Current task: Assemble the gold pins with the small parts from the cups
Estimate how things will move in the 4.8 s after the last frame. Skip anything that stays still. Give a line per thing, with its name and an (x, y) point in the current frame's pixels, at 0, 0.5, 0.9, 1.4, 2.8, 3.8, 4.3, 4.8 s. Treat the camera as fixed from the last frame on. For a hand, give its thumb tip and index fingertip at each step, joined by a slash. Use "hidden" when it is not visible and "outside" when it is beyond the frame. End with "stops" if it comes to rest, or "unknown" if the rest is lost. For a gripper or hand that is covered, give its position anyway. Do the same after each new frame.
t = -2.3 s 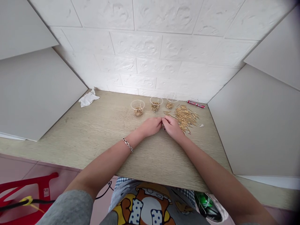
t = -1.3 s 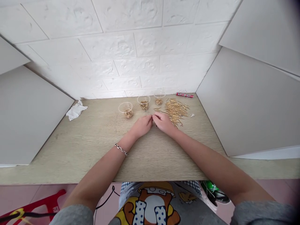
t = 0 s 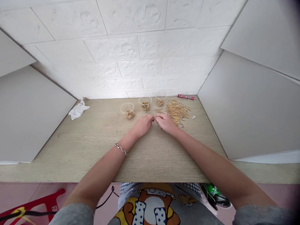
left hand: (151, 120)/(154, 122) (153, 119)/(153, 122) (152, 115)/(151, 122) (151, 112)/(149, 123) (154, 116)/(154, 116) stops
right hand: (157, 118)/(158, 123) (155, 116)/(156, 122) (154, 116)/(156, 122) (153, 118)/(157, 125) (156, 114)/(158, 120) stops

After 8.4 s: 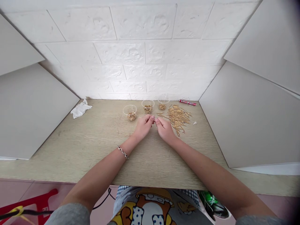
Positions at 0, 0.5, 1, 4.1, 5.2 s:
thin gold pin assembly: (155, 119) (154, 120) (154, 120) (169, 127) (165, 130)
left hand: (154, 116)/(153, 124) (153, 115)/(153, 121) (154, 115)/(154, 120) (170, 128)/(169, 130) (164, 129)/(165, 132)

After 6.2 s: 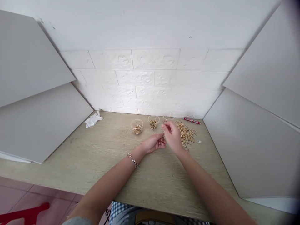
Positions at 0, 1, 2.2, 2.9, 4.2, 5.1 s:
small gold bead: (163, 126) (163, 132) stops
right hand: (162, 124)/(162, 126) (164, 132)/(163, 136) (164, 132)/(163, 135) (163, 132)/(163, 135) (163, 134)/(163, 138) (163, 134)/(164, 138)

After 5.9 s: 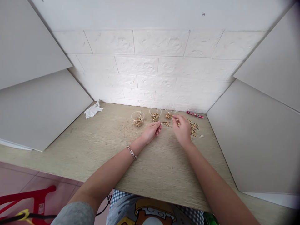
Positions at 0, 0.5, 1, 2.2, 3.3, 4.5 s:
tiny round gold bead: hidden hidden (168, 109) (167, 127) (162, 136) (164, 130)
right hand: (173, 119)/(170, 117) (167, 115)/(168, 113) (168, 111)/(169, 109) (169, 129)/(166, 129) (163, 137)/(162, 139) (164, 134)/(163, 133)

